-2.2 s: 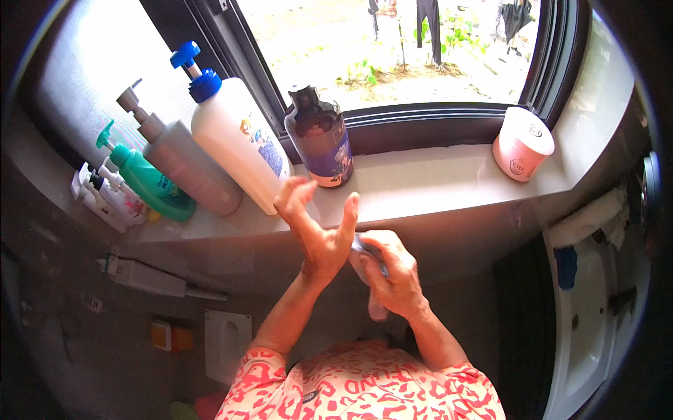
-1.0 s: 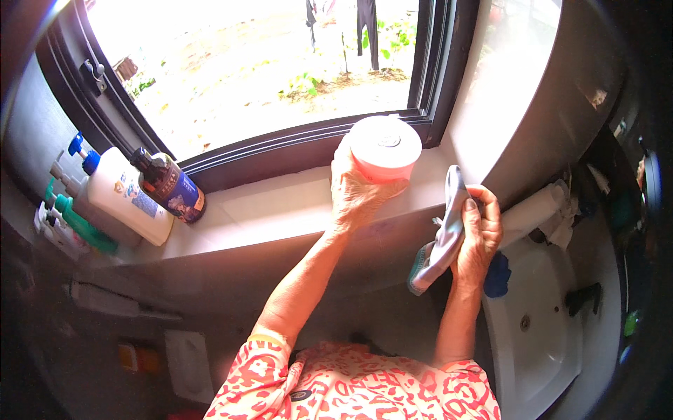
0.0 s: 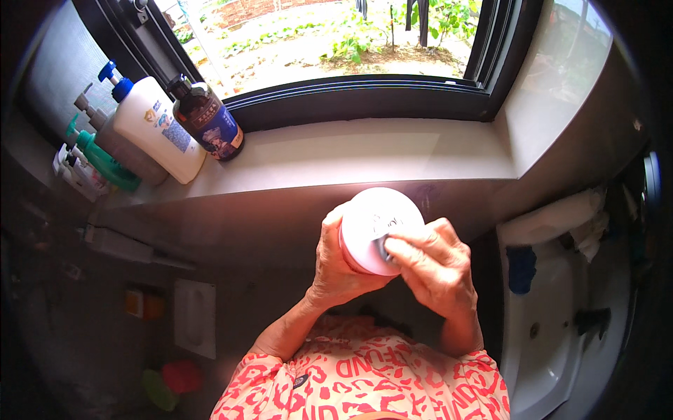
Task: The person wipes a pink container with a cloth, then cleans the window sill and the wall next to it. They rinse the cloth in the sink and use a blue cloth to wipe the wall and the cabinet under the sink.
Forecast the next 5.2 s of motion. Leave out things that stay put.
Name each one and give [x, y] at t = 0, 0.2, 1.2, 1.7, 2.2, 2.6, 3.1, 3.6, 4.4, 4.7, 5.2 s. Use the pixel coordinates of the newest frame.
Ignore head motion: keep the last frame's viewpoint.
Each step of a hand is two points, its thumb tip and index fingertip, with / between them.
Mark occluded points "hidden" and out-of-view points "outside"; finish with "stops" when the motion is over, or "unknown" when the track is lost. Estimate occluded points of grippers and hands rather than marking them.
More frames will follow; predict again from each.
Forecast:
pink round container: [379, 231] [346, 243] [302, 232] [295, 259] [312, 256] [289, 287] [337, 272] [353, 299] [341, 289] [340, 320] [343, 312]
grey cloth with teal edge: [385, 249] [374, 249] [363, 258] [327, 255] [294, 258] [311, 278] [300, 283] [393, 314] [333, 305] [341, 284] [351, 279]
left hand: [395, 266]/[357, 212] [376, 281]/[344, 221] [345, 265]/[301, 212] [342, 282]/[309, 234] [338, 296]/[307, 246] [332, 308]/[293, 256] [352, 294]/[332, 260] [374, 306]/[329, 257] [369, 314]/[324, 268] [372, 321]/[335, 274] [373, 314]/[335, 268]
right hand: [403, 258]/[397, 246] [360, 275]/[371, 241] [375, 218]/[377, 209] [313, 274]/[299, 254] [300, 287]/[296, 257] [332, 316]/[316, 283] [331, 325]/[299, 307] [389, 258]/[370, 240] [350, 324]/[339, 307] [355, 302]/[347, 285] [361, 294]/[355, 282]

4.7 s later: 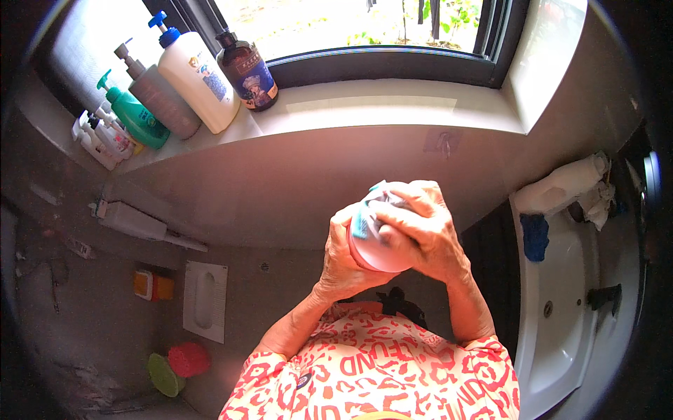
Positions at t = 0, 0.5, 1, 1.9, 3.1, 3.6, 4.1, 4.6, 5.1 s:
pink round container: [376, 239] [378, 233] [396, 211] [380, 220] [371, 243] [375, 238] [380, 255] [397, 253] [402, 262]
grey cloth with teal edge: [373, 213] [382, 210] [426, 193] [416, 208] [403, 213] [412, 224] [403, 225] [426, 247] [390, 239]
left hand: [400, 265]/[365, 211] [401, 258]/[365, 206] [410, 251]/[379, 188] [362, 230]/[372, 206] [345, 244]/[369, 217] [370, 243]/[385, 226] [378, 271]/[382, 221] [395, 283]/[390, 211] [400, 288]/[397, 209]
right hand: [387, 233]/[380, 212] [392, 227]/[387, 212] [438, 199]/[433, 189] [423, 212]/[425, 199] [413, 220]/[409, 207] [417, 236]/[420, 225] [414, 230]/[410, 218] [425, 260]/[426, 246] [402, 243]/[396, 232]

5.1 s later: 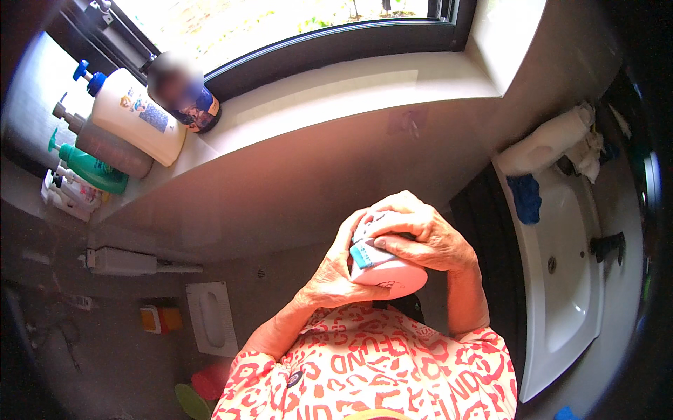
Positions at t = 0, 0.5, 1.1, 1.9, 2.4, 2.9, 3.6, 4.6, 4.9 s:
pink round container: [387, 265] [378, 256] [368, 238] [364, 243] [344, 242] [327, 224] [322, 216] [315, 226] [298, 220]
grey cloth with teal edge: [369, 245] [364, 243] [399, 234] [387, 215] [383, 218] [369, 212] [357, 178] [351, 187] [337, 223]
left hand: [391, 293]/[372, 208] [388, 282]/[356, 201] [379, 274]/[348, 189] [369, 277]/[350, 201] [334, 261]/[335, 199] [313, 236]/[330, 211] [301, 248]/[285, 189] [331, 257]/[280, 198] [321, 244]/[271, 194]
right hand: [382, 246]/[373, 237] [376, 251]/[370, 239] [406, 254]/[399, 233] [392, 231]/[389, 216] [383, 231]/[387, 217] [367, 229]/[372, 216] [363, 189]/[355, 174] [357, 207]/[354, 190] [341, 248]/[335, 236]

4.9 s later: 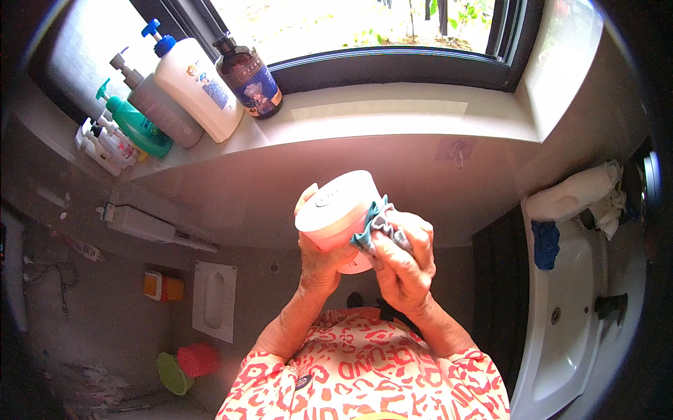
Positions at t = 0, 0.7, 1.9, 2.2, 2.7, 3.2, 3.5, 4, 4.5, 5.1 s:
pink round container: [341, 218] [349, 218] [350, 217] [342, 215] [354, 217] [343, 204] [345, 204] [325, 201] [311, 195] [304, 192]
grey cloth with teal edge: [379, 228] [395, 211] [383, 201] [378, 208] [396, 194] [364, 218] [375, 221] [375, 201] [365, 183] [345, 229]
left hand: [359, 245]/[318, 190] [344, 248]/[347, 199] [346, 243]/[340, 195] [348, 240]/[336, 193] [370, 253]/[323, 182] [331, 231]/[344, 198] [327, 230]/[343, 195] [305, 227]/[323, 190] [281, 228]/[303, 183] [275, 224]/[313, 188]
right hand: [376, 252]/[375, 239] [393, 235]/[391, 219] [390, 219]/[386, 197] [380, 230]/[372, 211] [399, 204]/[395, 183] [362, 241]/[350, 228] [371, 238]/[371, 226] [371, 234]/[380, 203] [352, 214]/[354, 183] [329, 243]/[346, 216]

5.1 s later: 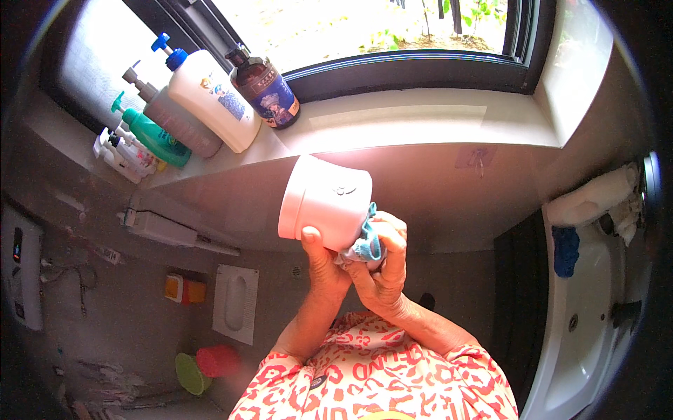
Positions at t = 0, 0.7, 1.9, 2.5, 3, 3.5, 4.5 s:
pink round container: [325, 204] [331, 207] [338, 217] [343, 226] [364, 242] [350, 233] [359, 230]
grey cloth with teal edge: [365, 241] [368, 223] [386, 221] [384, 236] [410, 222] [389, 242] [398, 213]
left hand: [295, 237]/[334, 199] [301, 240]/[327, 196] [341, 243]/[336, 209] [350, 260]/[337, 214] [363, 281]/[349, 223] [333, 268]/[342, 216] [369, 262]/[335, 209]
right hand: [350, 255]/[366, 229] [371, 215]/[361, 202] [389, 218]/[383, 203] [388, 240]/[386, 225] [403, 210]/[395, 197] [390, 247]/[380, 228] [400, 207]/[396, 189]

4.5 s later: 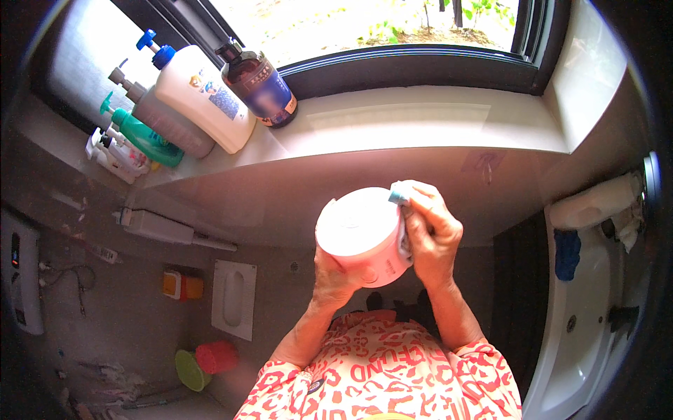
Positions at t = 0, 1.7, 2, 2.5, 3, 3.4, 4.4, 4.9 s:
pink round container: [362, 236] [356, 240] [345, 239] [344, 241] [343, 244] [335, 231] [312, 222] [340, 245]
grey cloth with teal edge: [403, 220] [400, 222] [391, 242] [390, 223] [383, 224] [385, 227] [373, 244] [384, 218]
left hand: [371, 272]/[336, 213] [351, 278]/[336, 219] [365, 277]/[334, 222] unknown
right hand: [405, 214]/[402, 196] [403, 225]/[395, 209] [394, 248]/[388, 222] [401, 229]/[376, 214] [372, 261]/[382, 205] [389, 241]/[396, 204] [360, 268]/[367, 245] [389, 222]/[377, 206]

